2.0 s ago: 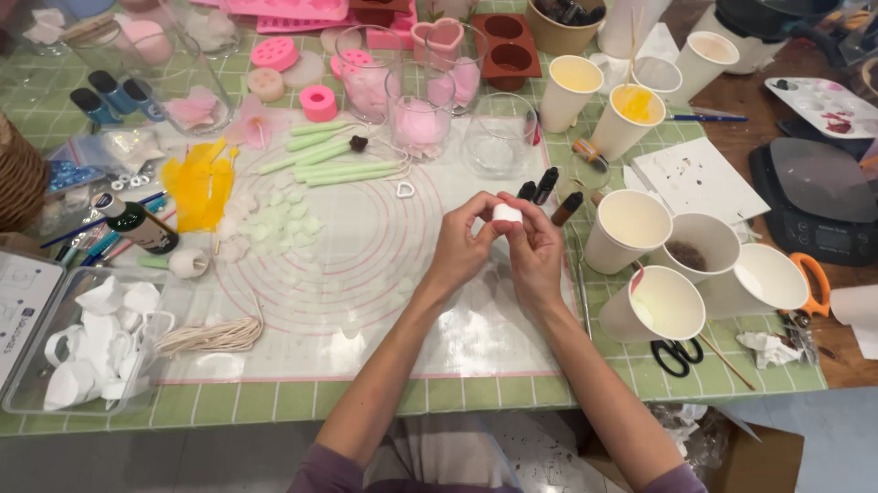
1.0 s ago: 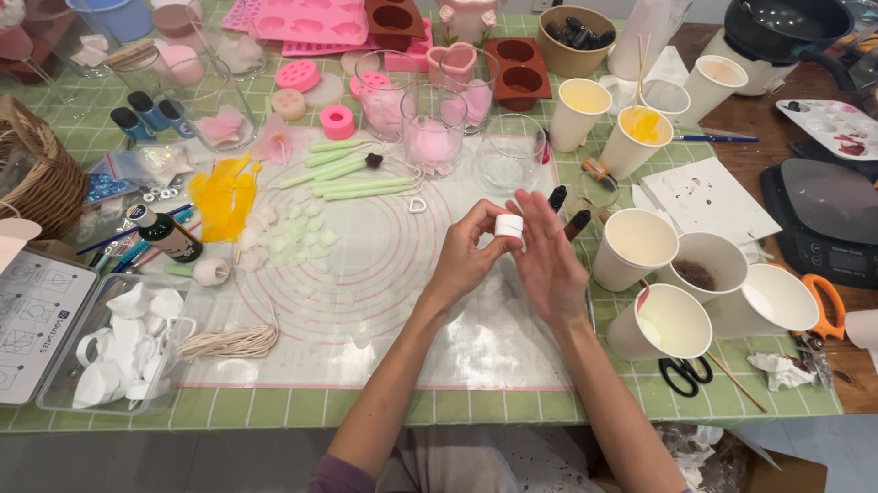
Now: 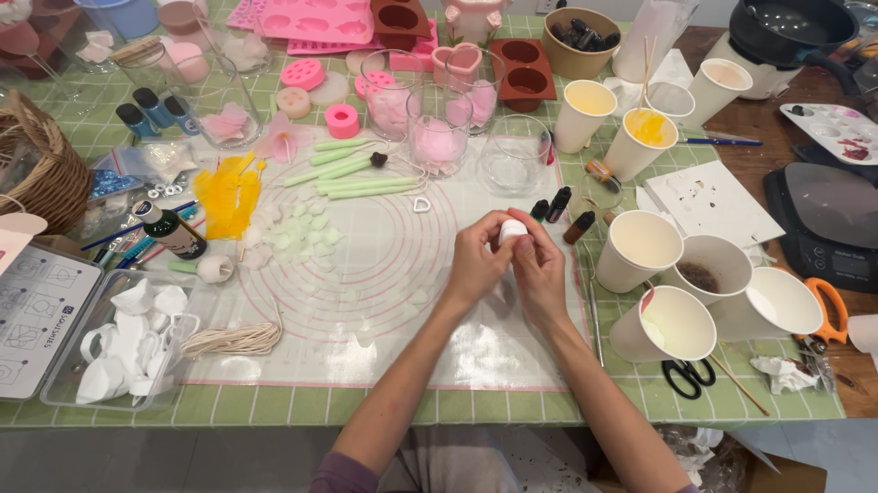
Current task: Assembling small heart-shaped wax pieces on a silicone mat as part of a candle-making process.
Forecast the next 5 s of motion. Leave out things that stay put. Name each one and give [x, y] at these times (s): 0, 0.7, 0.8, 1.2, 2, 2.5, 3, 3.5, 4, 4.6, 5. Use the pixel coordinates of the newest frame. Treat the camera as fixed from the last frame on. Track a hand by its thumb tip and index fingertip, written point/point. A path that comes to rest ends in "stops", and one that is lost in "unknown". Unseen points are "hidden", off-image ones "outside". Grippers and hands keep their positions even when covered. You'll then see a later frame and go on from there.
white silicone petal mold half: [513, 225] [517, 217] [515, 221] [517, 221] [512, 225] [515, 218] [509, 222] [495, 216] [480, 210] [482, 233] [472, 232]
left hand: [520, 234]/[519, 227] [526, 234]/[528, 220] [523, 235]/[524, 225] [527, 240]/[526, 219] [511, 236]/[518, 227] [517, 226]/[525, 216] [498, 218]/[518, 224] [514, 225]/[498, 212] [483, 215]/[501, 208] [521, 243]/[512, 236] [508, 240]/[505, 241]
right hand: [524, 237]/[511, 212] [526, 229]/[513, 207] [527, 232]/[512, 211] [524, 234]/[518, 205] [513, 239]/[505, 208] [536, 232]/[523, 195] [510, 237]/[507, 204] [508, 236]/[510, 214] [545, 222]/[523, 212] [537, 230]/[525, 233] [523, 239]/[522, 235]

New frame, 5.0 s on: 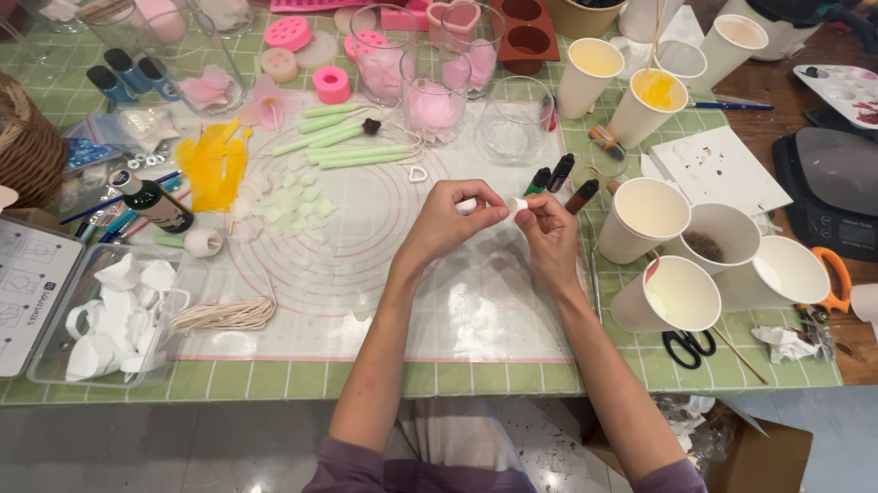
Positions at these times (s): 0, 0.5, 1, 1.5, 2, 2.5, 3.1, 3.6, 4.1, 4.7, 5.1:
white silicone petal mold half: [519, 207] [510, 192] [512, 189] [517, 190] [516, 188] [517, 188] [497, 194] [467, 213] stops
white silicone petal mold half: [466, 205] hidden hidden hidden hidden hidden hidden [437, 211] [451, 213] [432, 203] [444, 202]
left hand: [504, 214]/[501, 215] [365, 169]/[356, 168] [377, 218]/[377, 211] [448, 257]/[452, 246] [451, 268]/[466, 243] [448, 265]/[467, 235] [453, 247]/[457, 228] [459, 205]/[443, 190] [462, 207]/[453, 190] [434, 195]/[425, 178] [456, 211]/[433, 186]
right hand: [520, 212]/[519, 209] [527, 192]/[504, 178] [529, 189]/[506, 175] [535, 189]/[511, 176] [535, 187]/[511, 175] [535, 188]/[511, 175] [513, 196]/[497, 180] [481, 211]/[462, 198] [477, 215]/[464, 197] [485, 213]/[467, 199] [494, 207]/[468, 199]

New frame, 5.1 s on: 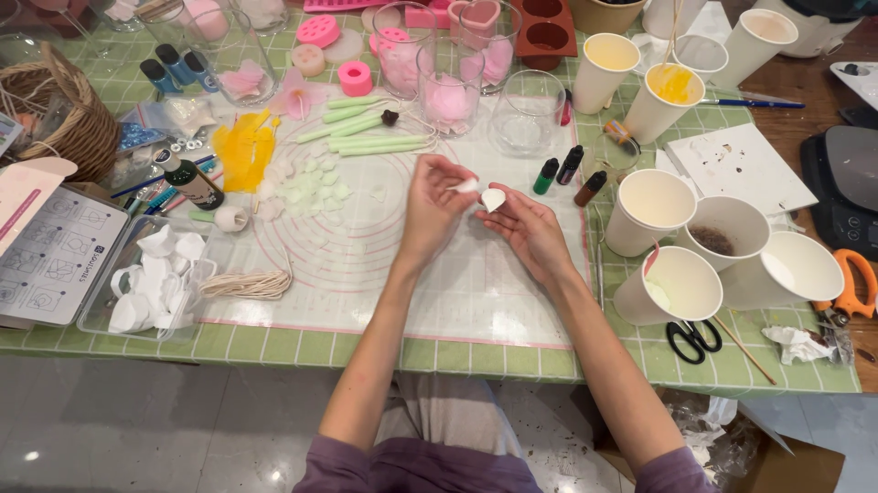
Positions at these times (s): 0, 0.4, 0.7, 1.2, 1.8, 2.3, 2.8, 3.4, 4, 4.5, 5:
white silicone petal mold half: [492, 200] [490, 200] [494, 196] [491, 200] [500, 202] [492, 207] [486, 218] [494, 219] [492, 219] [496, 212] [501, 205]
white silicone petal mold half: [465, 185] [479, 199] [476, 193] [487, 198] [496, 200] [488, 206] [482, 218] [491, 217] hidden hidden hidden
left hand: [475, 194]/[454, 169] [496, 214]/[494, 180] [499, 205]/[469, 169] [500, 207]/[487, 172] [364, 164]/[350, 173] [368, 189]/[370, 174] [458, 196]/[442, 182] [476, 206]/[459, 189] [471, 204]/[454, 182] [475, 209]/[458, 183] [470, 206]/[450, 182]
right hand: [514, 194]/[489, 186] [514, 193]/[492, 192] [515, 193]/[491, 185] [516, 193]/[490, 187] [507, 201]/[495, 189] [496, 209]/[486, 192] [487, 215]/[474, 208] [483, 222]/[481, 208] [486, 219]/[479, 214] [482, 217]/[478, 205] [484, 217]/[480, 202]

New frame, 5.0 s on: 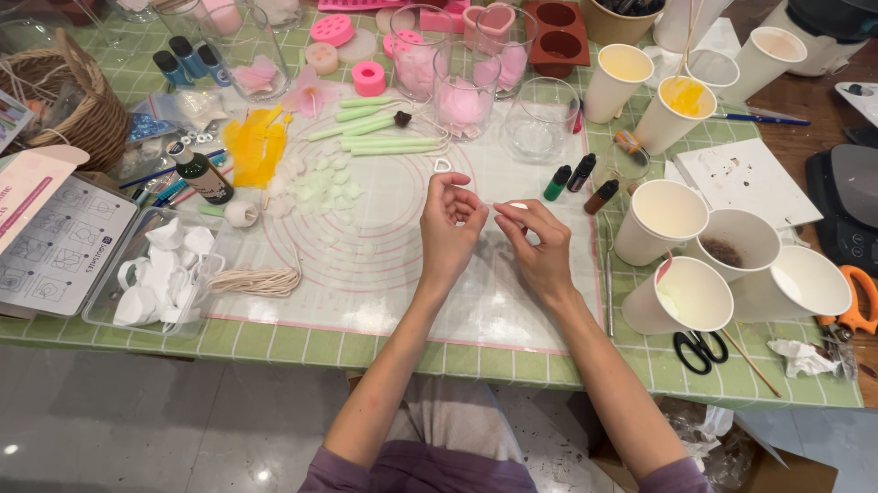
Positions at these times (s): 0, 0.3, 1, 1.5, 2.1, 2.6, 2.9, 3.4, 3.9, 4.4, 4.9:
white silicone petal mold half: [517, 207] [518, 207] [518, 205] [518, 204] [514, 208] [511, 211] [514, 211] [515, 208] [524, 205] [534, 197] [517, 203]
white silicone petal mold half: hidden hidden hidden hidden hidden [508, 212] [511, 210] [513, 205] [523, 199] [535, 189] [517, 195]
left hand: [485, 207]/[467, 182] [488, 207]/[470, 182] [492, 206]/[475, 177] [486, 201]/[468, 173] [494, 204]/[476, 175] [422, 184]/[424, 159] [485, 201]/[476, 174] [512, 224]/[518, 192] [532, 215]/[537, 191] [537, 209]/[544, 177] [520, 207]/[528, 194]
right hand: [500, 219]/[497, 203] [499, 218]/[497, 207] [501, 216]/[497, 209] [501, 217]/[499, 205] [504, 213]/[500, 206] [517, 207]/[508, 187] [533, 202]/[511, 196] [526, 208]/[510, 187] [523, 208]/[521, 190] [540, 206]/[549, 166] [522, 225]/[538, 162]

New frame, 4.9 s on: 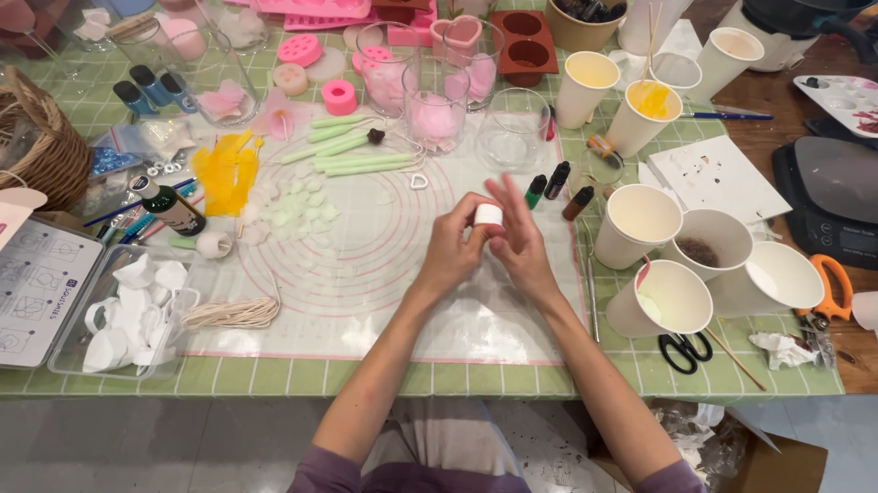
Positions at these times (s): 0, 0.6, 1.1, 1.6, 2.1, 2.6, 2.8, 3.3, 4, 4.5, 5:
white silicone petal mold half: [488, 210] [490, 213] [493, 208] [496, 215] [491, 209] [494, 213] [494, 212] [483, 210] [449, 200] [451, 224] [448, 228]
left hand: [492, 221]/[499, 208] [489, 225]/[497, 210] [498, 226]/[508, 211] [505, 226]/[510, 217] [499, 218]/[506, 212] [504, 218]/[506, 217] [505, 219]/[508, 218] [468, 196]/[492, 219] [437, 191]/[451, 183] [481, 226]/[486, 217] [482, 235]/[479, 229]
right hand: [495, 240]/[507, 176] [495, 224]/[485, 202] [501, 215]/[490, 191] [508, 220]/[490, 203] [503, 218]/[489, 197] [507, 220]/[492, 202] [509, 219]/[493, 203] [485, 225]/[485, 199] [499, 220]/[491, 202] [499, 227]/[496, 217] [491, 233]/[492, 222]

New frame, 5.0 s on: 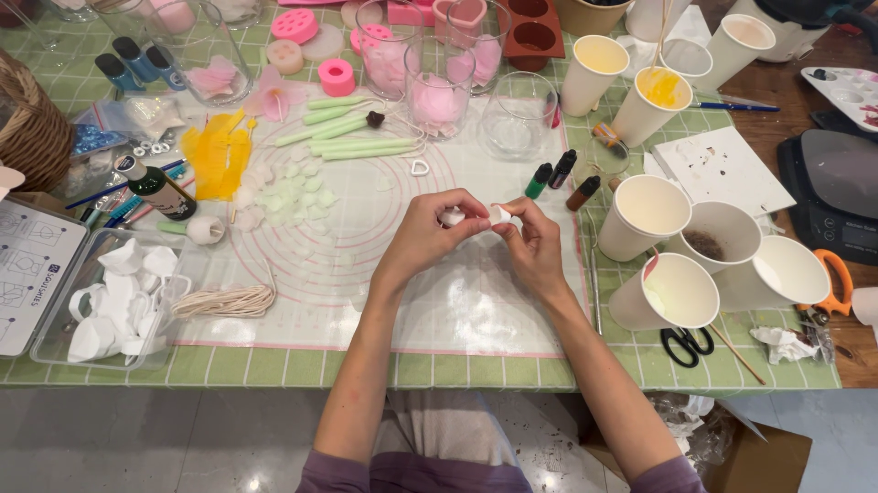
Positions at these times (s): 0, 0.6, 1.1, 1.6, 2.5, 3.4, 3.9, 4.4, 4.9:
white silicone petal mold half: [501, 215] [493, 218] [485, 215] [499, 191] [497, 196] [488, 200] [477, 206] [468, 213] [469, 221]
thin pale wax petal: [495, 215] [483, 221] [473, 219] hidden hidden hidden hidden hidden hidden
left hand: [486, 224]/[483, 218] [481, 218]/[478, 211] [470, 210]/[466, 205] [343, 185]/[338, 181] [407, 213]/[414, 206] [336, 214]/[350, 201] [275, 242]/[277, 228] [454, 216]/[453, 209] [466, 213]/[468, 211]
right hand: [494, 222]/[495, 211] [489, 225]/[487, 212] [482, 225]/[482, 206] [508, 197]/[494, 172] [509, 197]/[490, 177] [500, 201]/[480, 185] [490, 204]/[470, 197] [481, 215]/[460, 198] [481, 212]/[458, 204]

